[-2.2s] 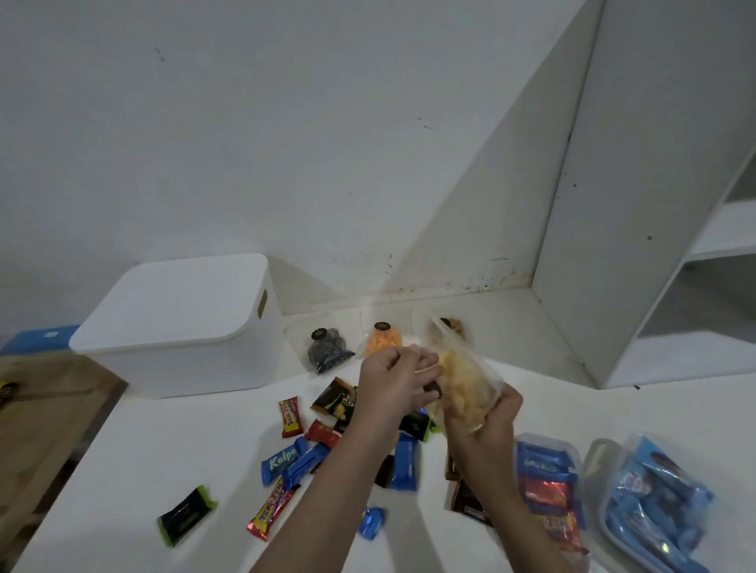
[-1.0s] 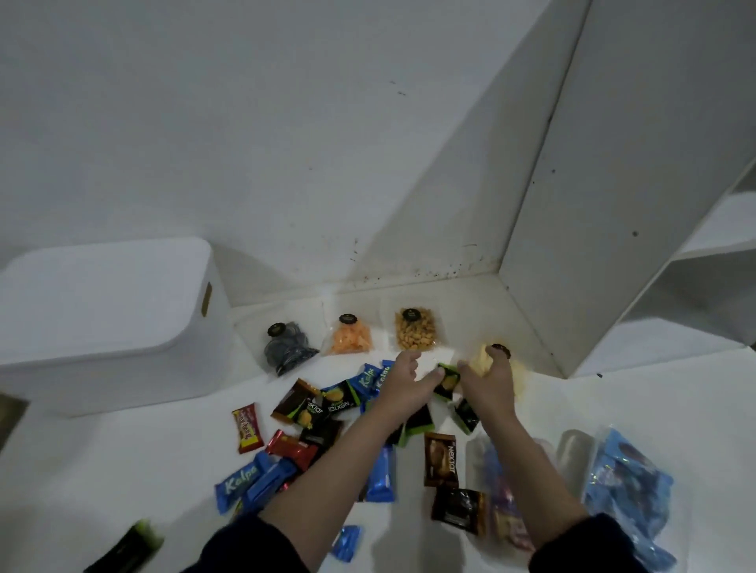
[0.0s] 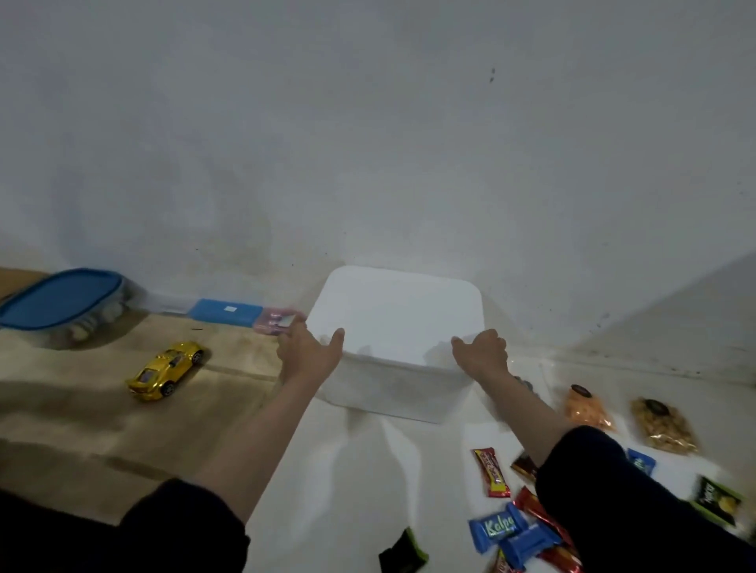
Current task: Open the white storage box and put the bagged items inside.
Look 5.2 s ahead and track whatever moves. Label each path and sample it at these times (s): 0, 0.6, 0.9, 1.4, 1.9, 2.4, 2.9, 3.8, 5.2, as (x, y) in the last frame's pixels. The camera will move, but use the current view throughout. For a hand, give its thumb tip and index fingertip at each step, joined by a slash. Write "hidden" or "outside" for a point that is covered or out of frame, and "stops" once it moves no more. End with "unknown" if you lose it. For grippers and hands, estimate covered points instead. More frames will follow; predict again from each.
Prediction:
white storage box lid: (397, 314) (399, 307) (399, 296) (318, 384) outside outside outside stops
clear bag of dark snacks: (523, 388) (523, 388) (523, 388) (523, 388) (523, 388) (523, 388) (523, 388) (523, 388) (581, 394)
left hand: (339, 329)/(302, 325) (331, 306)/(306, 312) (327, 304)/(305, 312) (208, 395)/(195, 404) outside outside outside/(290, 554) (674, 555)/(630, 515) (626, 421)/(555, 377)
right hand: (453, 337)/(483, 339) (469, 319)/(485, 331) (472, 312)/(487, 317) (408, 424)/(421, 409) outside outside outside outside outside

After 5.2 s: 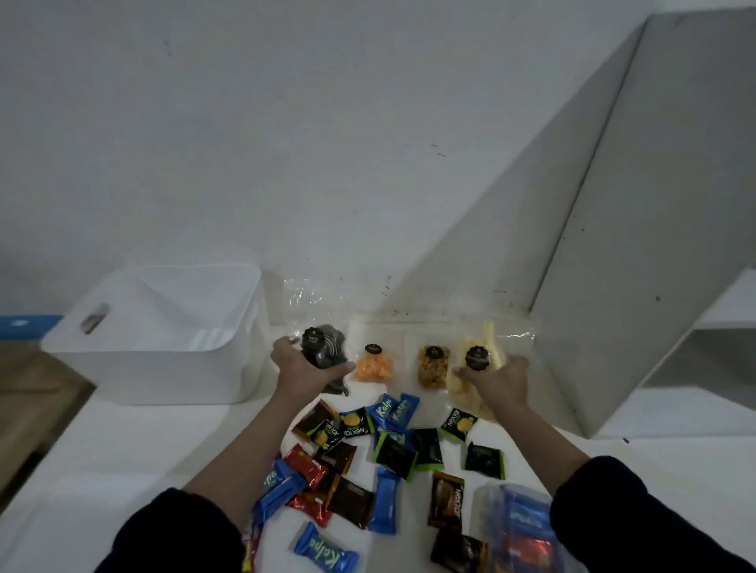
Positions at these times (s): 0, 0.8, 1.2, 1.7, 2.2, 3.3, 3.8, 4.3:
clear bag of pale yellow snacks: (477, 372) (188, 298) (194, 313) (225, 326) (232, 323) stops
clear bag of dark snacks: (324, 352) (146, 300) (190, 321) (227, 334) (211, 340) (220, 339) stops
clear bag of orange snacks: (373, 364) (373, 364) (373, 364) (373, 364) (373, 364) (379, 353) (368, 334) (219, 280)
clear bag of golden brown snacks: (433, 366) (433, 366) (433, 366) (433, 366) (433, 366) (435, 362) (424, 361) (290, 300)
left hand: (352, 369)/(305, 340) (145, 298)/(110, 271) (181, 319)/(174, 298) (214, 327)/(222, 298) (206, 302)/(212, 285) (407, 360)/(353, 340) (386, 335)/(347, 315) (222, 272)/(205, 252)
right hand: (453, 368)/(500, 364) (186, 277)/(205, 288) (194, 288)/(193, 295) (223, 305)/(224, 312) (233, 285)/(229, 284) (439, 352)/(458, 359) (422, 360)/(431, 357) (282, 277)/(290, 284)

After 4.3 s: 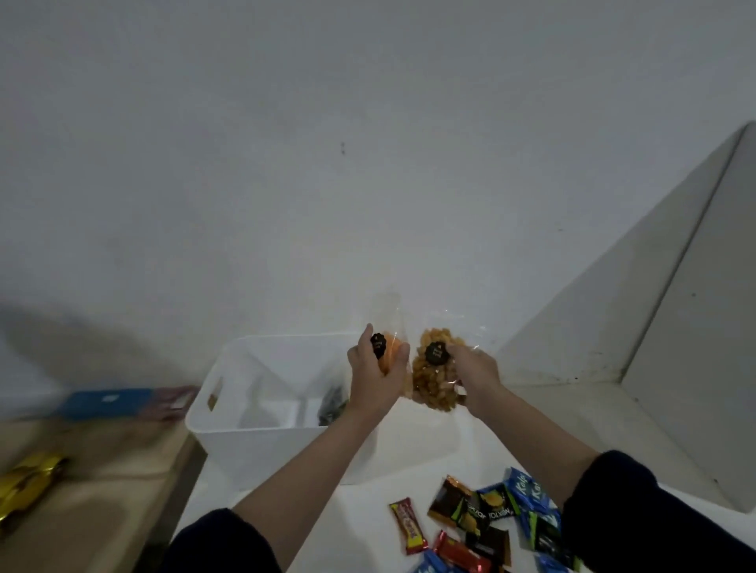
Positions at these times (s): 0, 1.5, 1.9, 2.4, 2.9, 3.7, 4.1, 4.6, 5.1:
clear bag of orange snacks: (386, 351) (297, 410) (302, 396) stops
clear bag of golden brown snacks: (436, 369) (328, 407) (324, 392) stops
left hand: (405, 344)/(369, 323) (300, 393)/(291, 374) (384, 401)/(368, 374) outside/(596, 547) outside outside outside outside outside
right hand: (444, 346)/(446, 353) (338, 374)/(327, 380) (419, 419)/(419, 420) outside outside outside outside outside outside

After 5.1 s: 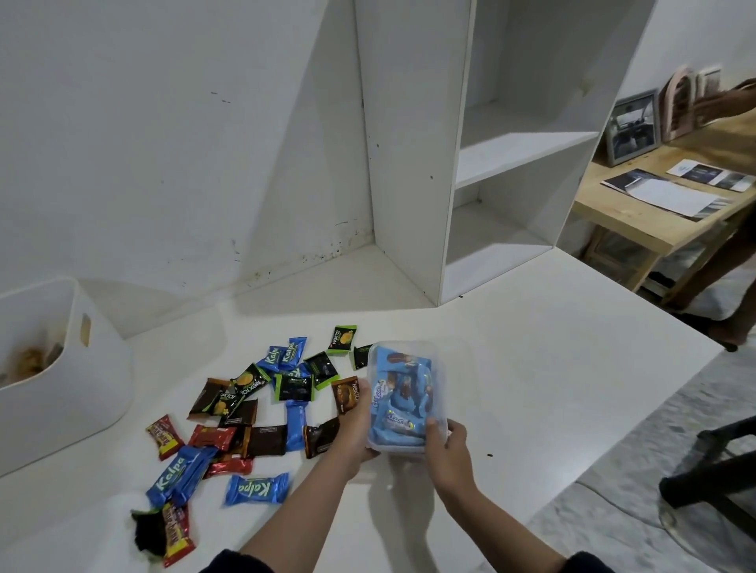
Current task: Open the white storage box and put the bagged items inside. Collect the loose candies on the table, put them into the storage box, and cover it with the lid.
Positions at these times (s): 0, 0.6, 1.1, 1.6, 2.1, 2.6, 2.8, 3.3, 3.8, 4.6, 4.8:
clear container of light blue packets: (403, 397) (228, 341) outside outside (17, 403) outside outside outside stops
clear container of blue and red packets: (396, 449) (208, 406) outside hidden hidden hidden hidden hidden hidden hidden hidden
blue Kalpa candy bar: (256, 488) (256, 488) (256, 488) (256, 488) (256, 488) (256, 488) (256, 488) (256, 488) (256, 488) (279, 436) (288, 437)
red and yellow candy bar: hidden hidden hidden hidden hidden hidden hidden outside outside (295, 417) (301, 409)
red and yellow candy bar: outside outside outside outside outside outside outside outside (282, 548) (380, 469) (380, 469)
left hand: (370, 379)/(392, 405) (173, 354)/(184, 374) outside outside outside outside outside (102, 489)/(92, 458) (203, 517)/(184, 471) (268, 456)/(247, 425) (261, 462)/(247, 441)
right hand: (429, 418)/(439, 422) (231, 359)/(243, 366) outside outside outside outside outside (155, 481)/(188, 450) outside/(271, 534) (285, 440)/(291, 378) (293, 430)/(298, 393)

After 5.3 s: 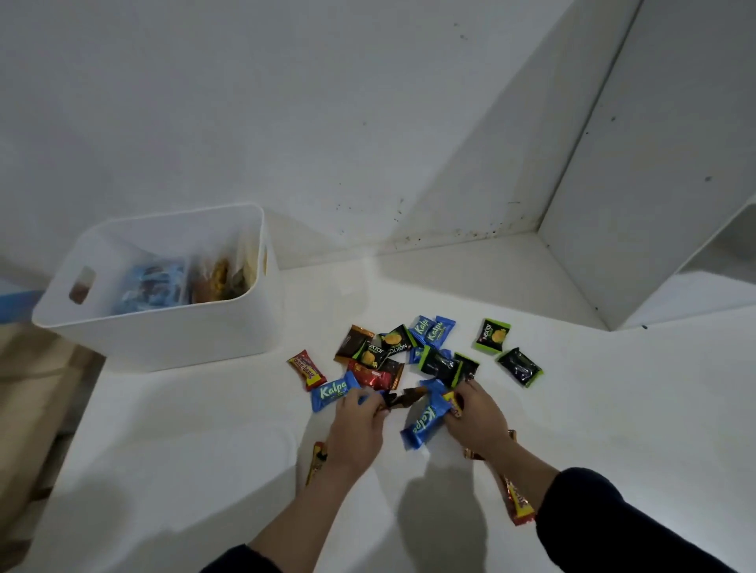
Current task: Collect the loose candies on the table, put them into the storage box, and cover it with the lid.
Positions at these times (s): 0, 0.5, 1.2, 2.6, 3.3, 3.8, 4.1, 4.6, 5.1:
blue Kalpa candy bar: (425, 422) (409, 405) (409, 405) (409, 405) hidden hidden hidden hidden hidden
handful of assorted wrapped candies: (376, 402) (255, 332) (179, 270) hidden hidden hidden hidden hidden hidden
handful of assorted wrapped candies: (450, 399) (328, 317) (204, 246) hidden hidden hidden hidden hidden hidden
handful of red and blue candies: hidden hidden hidden (349, 388) (367, 385) (364, 389) (315, 356) (181, 259) (210, 285)
handful of black and green candies: hidden hidden hidden hidden (470, 375) (463, 379) (408, 337) (207, 237) (211, 274)
red and yellow candy bar: (452, 404) (314, 327) (179, 243) hidden hidden hidden hidden hidden hidden
red and yellow candy bar: (515, 496) hidden hidden (525, 466) (515, 393) (486, 412) (463, 427) hidden hidden
left hand: (383, 407)/(381, 404) (253, 340)/(250, 338) (171, 241)/(170, 251) (379, 404)/(329, 384) (395, 386)/(368, 373) (378, 410)/(369, 378) (322, 385)/(312, 359) (173, 295)/(160, 263) (197, 266)/(189, 266)
right hand: (446, 409)/(452, 404) (308, 324)/(323, 328) (178, 258)/(209, 222) (438, 442)/(488, 396) (451, 412)/(453, 386) (471, 391)/(460, 378) (408, 351)/(406, 349) (213, 245)/(222, 250) (207, 260)/(222, 235)

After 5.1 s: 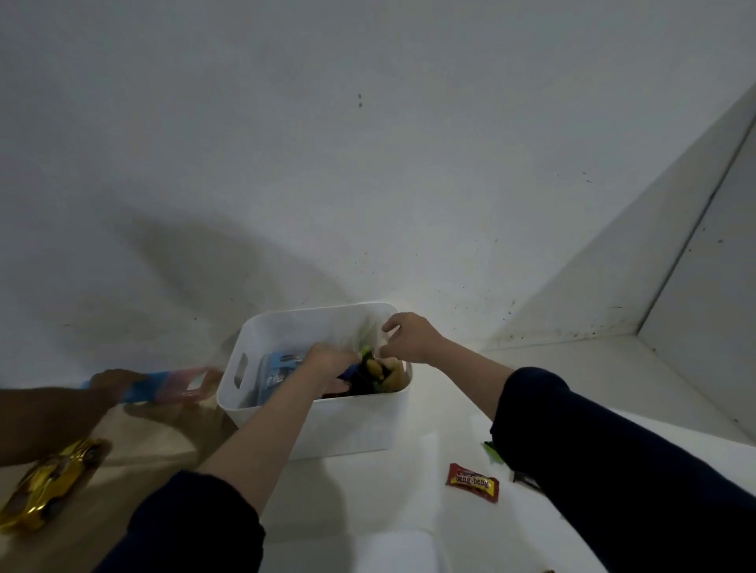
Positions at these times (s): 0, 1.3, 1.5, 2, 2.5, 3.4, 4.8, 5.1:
small red and yellow candy: (472, 482) (472, 482) (468, 477) (486, 439) hidden hidden hidden hidden
handful of red and blue candies: (351, 376) (340, 389) stops
handful of brown and green candies: hidden (530, 459) (530, 459) (529, 450) (535, 456) (435, 418) hidden hidden
handful of blue and black-green candies: hidden (572, 466) (572, 466) (565, 449) (565, 468) (484, 377) (360, 371) (360, 371)
brown and orange candy packet: hidden (629, 572) (609, 535) hidden hidden (644, 565) (618, 540) (557, 485)
red and yellow candy bar: hidden (545, 559) (537, 515) (540, 475) (541, 490) (544, 531) (509, 510) (492, 498)
red and yellow candy bar: hidden (716, 543) (678, 490) (626, 417) hidden hidden hidden hidden
left hand: (363, 358)/(353, 358) (564, 554)/(504, 515) (551, 496)/(490, 478) (549, 482)/(527, 438) (550, 482)/(525, 444) (447, 443)/(438, 418) (384, 514)/(353, 518) (384, 516)/(354, 513)
right hand: (377, 353)/(383, 331) (603, 565)/(621, 502) (589, 532)/(593, 473) (574, 500)/(554, 419) (573, 488)/(572, 465) (481, 399)/(498, 406) (513, 486)/(585, 479) (459, 484)/(524, 445)

